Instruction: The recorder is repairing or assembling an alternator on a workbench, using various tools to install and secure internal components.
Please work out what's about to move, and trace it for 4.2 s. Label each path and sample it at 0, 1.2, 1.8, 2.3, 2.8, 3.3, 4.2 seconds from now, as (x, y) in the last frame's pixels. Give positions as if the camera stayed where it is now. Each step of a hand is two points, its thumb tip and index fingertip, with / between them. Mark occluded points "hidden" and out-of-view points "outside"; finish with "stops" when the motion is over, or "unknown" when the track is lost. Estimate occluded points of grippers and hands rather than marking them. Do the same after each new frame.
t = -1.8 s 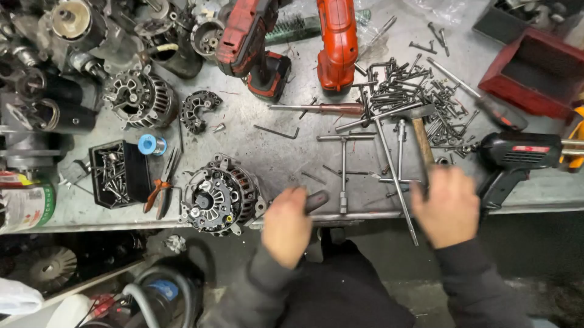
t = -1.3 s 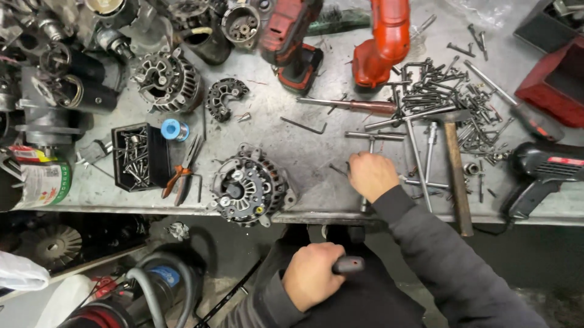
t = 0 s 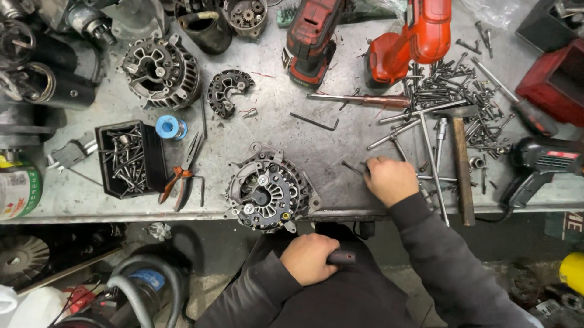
long dark bolt: (389, 163) (389, 163) (389, 163) (389, 163) (384, 159) (354, 151) (357, 155)
long dark bolt: (363, 164) (348, 167) stops
right hand: (365, 173)/(375, 170) (350, 177)/(355, 168) (368, 175)/(372, 162) (346, 175)/(349, 163) (385, 165)/(393, 160) (355, 158)/(357, 150) (352, 161)/(356, 155)

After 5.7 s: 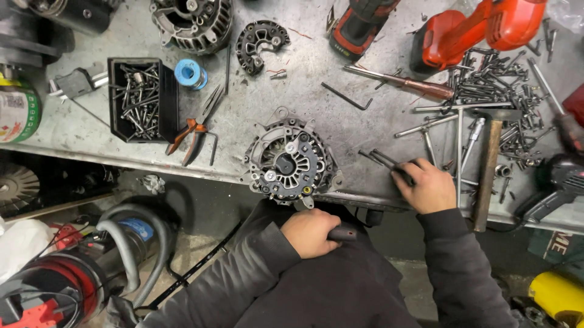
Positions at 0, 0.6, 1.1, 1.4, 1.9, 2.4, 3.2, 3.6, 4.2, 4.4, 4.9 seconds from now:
alternator with pulley: (290, 161) (290, 161) (290, 161) (290, 161) (290, 161) (290, 161) (290, 161) (290, 161) (290, 152) (294, 149) (296, 146)
small black-handled screwdriver: (341, 234) (395, 145) (371, 101) stops
long dark bolt: (394, 166) (412, 176) (433, 188) (349, 243) (265, 242) (258, 263) (263, 263) (277, 226) (267, 212) (265, 210) hidden
left hand: (337, 246)/(331, 234) (389, 161)/(388, 151) (382, 234)/(381, 211) (331, 252)/(335, 240) (265, 256)/(276, 258) (223, 216)/(218, 200) (257, 259)/(267, 249) (245, 200)/(222, 135) (260, 190)/(273, 126) (261, 185)/(276, 123) (264, 174)/(275, 117)
right hand: (394, 175)/(401, 168) (390, 181)/(401, 177) (425, 184)/(436, 180) (373, 214)/(368, 211) (289, 241)/(284, 231) (285, 251)/(275, 246) (288, 258)/(284, 247) (293, 232)/(295, 220) (276, 203)/(277, 194) (277, 200)/(278, 190) (276, 194)/(279, 187)

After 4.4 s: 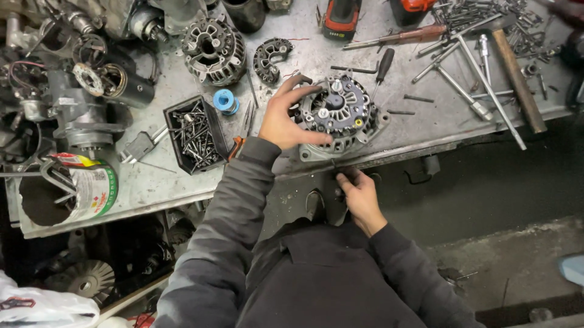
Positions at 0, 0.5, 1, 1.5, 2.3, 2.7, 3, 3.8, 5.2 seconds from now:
alternator with pulley: (338, 114) (337, 112) (334, 111) (337, 116) (323, 111) (322, 113) (323, 111) (304, 127) (311, 137)
left hand: (326, 142)/(318, 89) (324, 133)/(316, 87) (322, 132)/(313, 84) (323, 143)/(316, 91) (309, 132)/(296, 89) (307, 135)/(293, 100) (310, 133)/(296, 103) (304, 156)/(279, 136) (320, 126)/(309, 83)
right hand: (339, 175)/(336, 168) (337, 170)/(336, 165) (350, 159)/(345, 165) (340, 167)/(341, 165) (343, 152)/(339, 150) (347, 151)/(345, 151) (341, 158)/(340, 154) (322, 157)/(338, 141) (349, 141)/(347, 124)

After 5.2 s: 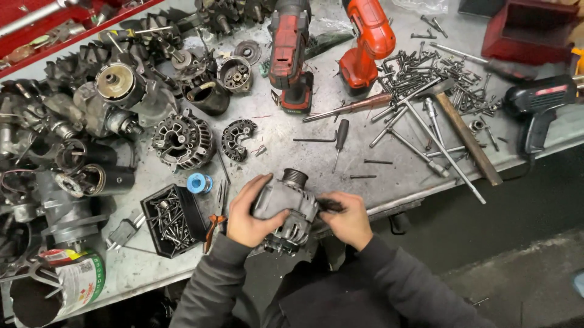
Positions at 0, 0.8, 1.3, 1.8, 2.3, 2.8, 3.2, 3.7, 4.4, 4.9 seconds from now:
alternator with pulley: (287, 211) (293, 212) (288, 217) (287, 215) (292, 214) (291, 216) (297, 210) (297, 219) (296, 218) (283, 206)
shiny T-handle socket wrench: (434, 123) (434, 123) (434, 123) (434, 123) (431, 121) (469, 108) (361, 235) (369, 193) (410, 188) (443, 255)
left hand: (288, 216)/(272, 176) (294, 217)/(275, 190) (299, 219)/(278, 191) (298, 218)/(275, 187) (297, 220)/(273, 189) (295, 222)/(270, 191) (296, 215)/(273, 185) (302, 215)/(295, 198) (299, 207)/(296, 196) (312, 204)/(308, 186)
right hand: (323, 213)/(319, 198) (404, 165)/(411, 149) (436, 158)/(444, 142) (458, 148)/(447, 140) (444, 151)/(439, 141) (478, 125)/(478, 115) (381, 242)/(370, 235) (379, 212)/(370, 201) (421, 204)/(415, 191) (446, 273)/(443, 260)

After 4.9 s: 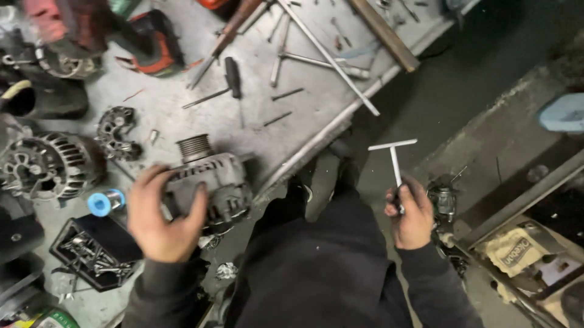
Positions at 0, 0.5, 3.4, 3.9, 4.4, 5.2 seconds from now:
alternator with pulley: (208, 190) (215, 209) (215, 209) (215, 209) (167, 227) (183, 231)
shiny T-handle socket wrench: (397, 171) (422, 194) hidden hidden (362, 245) (263, 166)
left hand: (204, 190)/(182, 173) (332, 221)/(330, 209) (302, 170)/(294, 165) (298, 226)/(293, 219) (174, 267)/(156, 258) (198, 271)/(160, 235)
right hand: (406, 188)/(401, 174) (425, 205)/(420, 200) unknown

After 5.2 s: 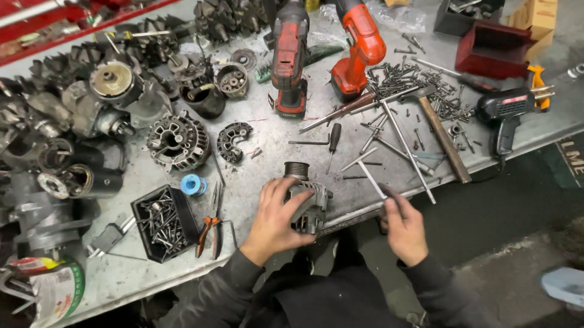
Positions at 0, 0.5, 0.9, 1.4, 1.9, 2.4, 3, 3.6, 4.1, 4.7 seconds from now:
shiny T-handle socket wrench: (372, 180) (376, 172) (361, 190) (362, 190) (362, 183) (365, 177) (360, 186) (365, 180) (370, 181) (358, 190)
left hand: (311, 234)/(308, 190) (317, 230)/(315, 193) (317, 229)/(313, 195) (317, 228)/(312, 197) stops
right hand: (385, 203)/(380, 189) (390, 194)/(383, 180) (388, 198)/(379, 187) (387, 199)/(377, 184) (385, 193)/(375, 184) (389, 190)/(380, 179) (382, 202)/(373, 191) (390, 195)/(380, 184) (393, 197)/(383, 184) (383, 204)/(375, 190)

